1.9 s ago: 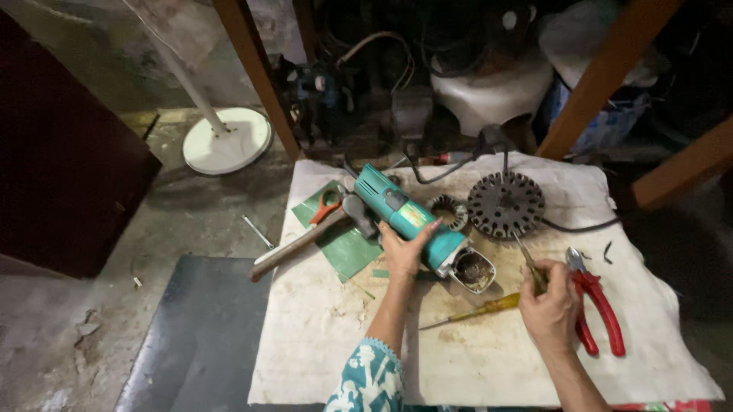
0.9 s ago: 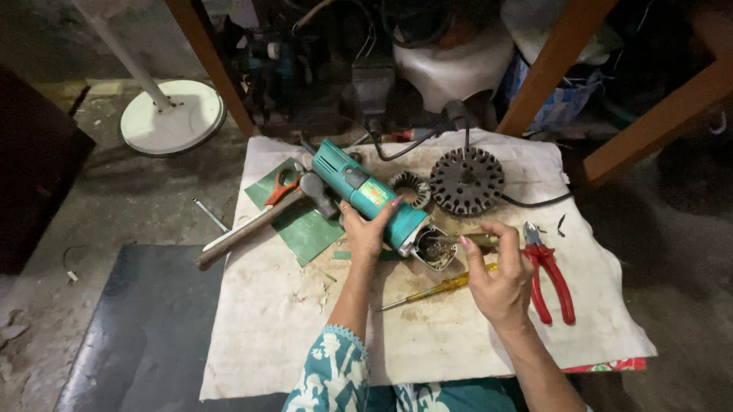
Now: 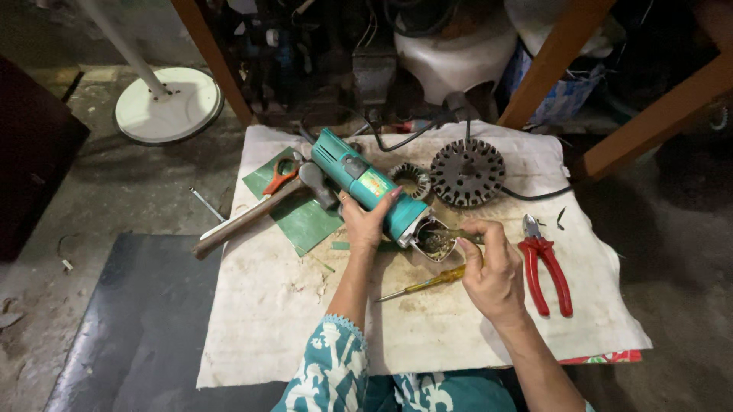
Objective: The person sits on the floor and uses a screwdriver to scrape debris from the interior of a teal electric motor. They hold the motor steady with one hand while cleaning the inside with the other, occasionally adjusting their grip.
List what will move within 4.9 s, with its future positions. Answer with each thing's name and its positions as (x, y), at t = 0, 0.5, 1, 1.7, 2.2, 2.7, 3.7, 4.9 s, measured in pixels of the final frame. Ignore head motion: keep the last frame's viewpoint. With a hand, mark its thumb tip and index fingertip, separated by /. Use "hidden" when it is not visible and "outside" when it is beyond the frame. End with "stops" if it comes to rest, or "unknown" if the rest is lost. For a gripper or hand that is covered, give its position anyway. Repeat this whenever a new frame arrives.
small screwdriver with olive-green handle: (460, 236) (460, 237) (465, 236) (452, 239) (439, 243) (462, 233) (455, 244) (455, 242)
right hand: (464, 238)/(472, 228) (462, 237)/(468, 230) (474, 242)/(482, 233) (459, 243)/(463, 237) (462, 256)/(450, 248) (472, 236)/(477, 231) (461, 243)/(462, 239) (468, 246)/(471, 238)

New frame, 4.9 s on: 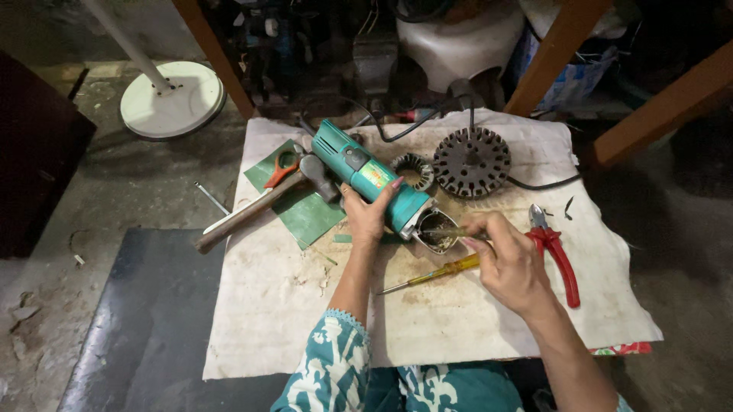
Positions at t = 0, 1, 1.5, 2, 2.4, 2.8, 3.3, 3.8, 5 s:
small screwdriver with olive-green handle: (460, 233) (462, 219) (470, 221) (460, 210) (470, 218) (481, 223) (479, 239) (490, 236) (454, 249)
right hand: (473, 238)/(477, 230) (478, 227)/(479, 217) (487, 229)/(484, 220) (473, 214)/(475, 207) (481, 217)/(485, 206) (487, 220)/(501, 212) (489, 241)/(499, 235) (499, 241)/(510, 232) (476, 281)/(458, 270)

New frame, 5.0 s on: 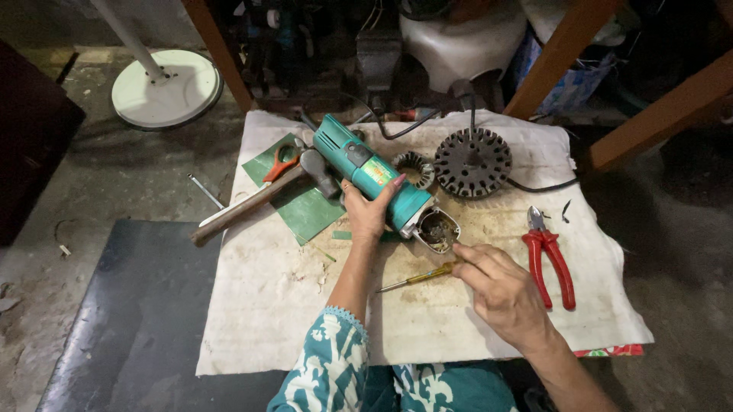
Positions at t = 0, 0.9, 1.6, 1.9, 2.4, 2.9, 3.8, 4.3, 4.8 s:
small screwdriver with olive-green handle: (456, 248) (460, 250) (469, 248) (457, 250) (452, 255) (471, 248) (453, 260) (448, 266) (476, 254)
right hand: (477, 281)/(460, 269) (473, 274)/(469, 273) (468, 256)/(477, 248) (457, 258)/(466, 251) (461, 280)/(462, 274) (473, 261)/(484, 253) (446, 265)/(461, 273) (444, 282)/(456, 285) (474, 259)/(479, 253)

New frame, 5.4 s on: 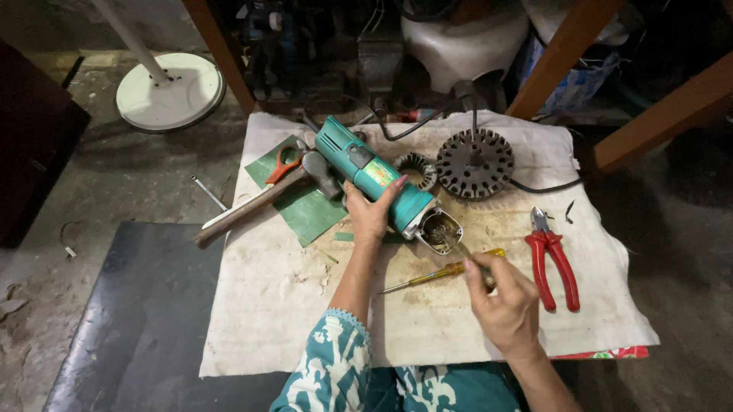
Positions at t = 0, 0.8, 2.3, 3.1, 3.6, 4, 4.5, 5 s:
small screwdriver with olive-green handle: (467, 255) (469, 258) (486, 234) (471, 237) (482, 240) (479, 243) (476, 236) (485, 232)
right hand: (468, 266)/(475, 261) (481, 269)/(481, 260) (496, 242)/(494, 223) (466, 240)/(480, 243) (493, 238)/(499, 237) (488, 242)/(496, 241) (478, 225)/(489, 230) (493, 216)/(500, 225)

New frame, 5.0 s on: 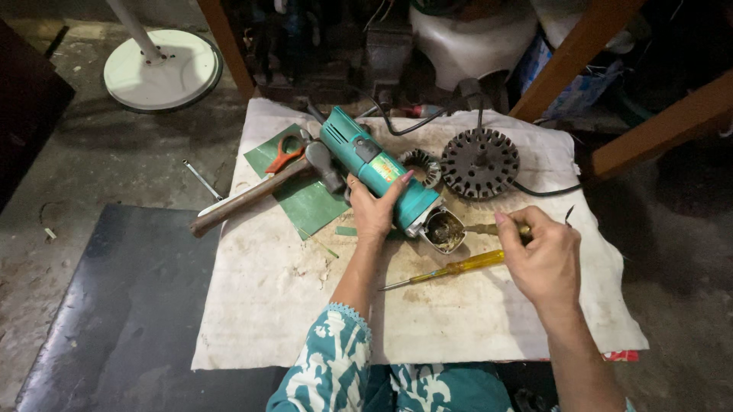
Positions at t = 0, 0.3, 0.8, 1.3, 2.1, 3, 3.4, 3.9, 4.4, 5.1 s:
small screwdriver with olive-green handle: (490, 230) (483, 235) (488, 235) (483, 245) (476, 236) (486, 263) (485, 251) (468, 254) (472, 258) (484, 249)
right hand: (500, 214)/(506, 223) (491, 223)/(500, 230) (498, 225)/(504, 230) (491, 233)/(501, 241) (491, 241)/(493, 235) (491, 274)/(490, 261) (489, 269)/(498, 251) (475, 278)/(476, 268) (482, 284)/(478, 272) (485, 261)/(493, 251)

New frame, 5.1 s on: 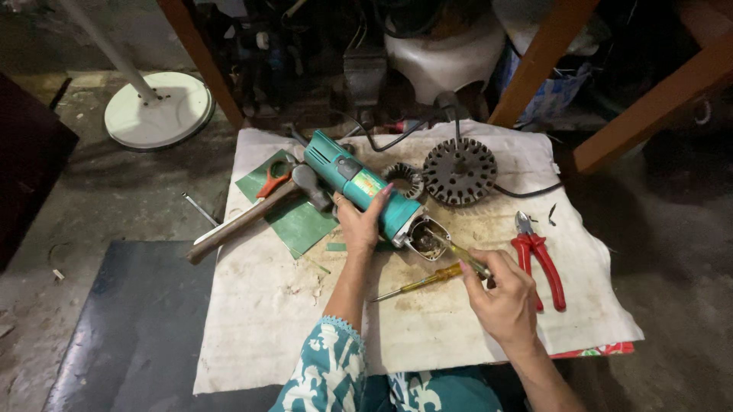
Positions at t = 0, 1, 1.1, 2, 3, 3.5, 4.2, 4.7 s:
small screwdriver with olive-green handle: (463, 254) (451, 258) (449, 257) (459, 253) (452, 237) (451, 232) (448, 227) (443, 224)
right hand: (465, 266)/(472, 256) (453, 265)/(455, 254) (453, 266)/(455, 254) (469, 262)/(468, 253) (462, 245)/(462, 238) (462, 242)/(462, 235) (455, 234)/(457, 225) (456, 232)/(458, 227)

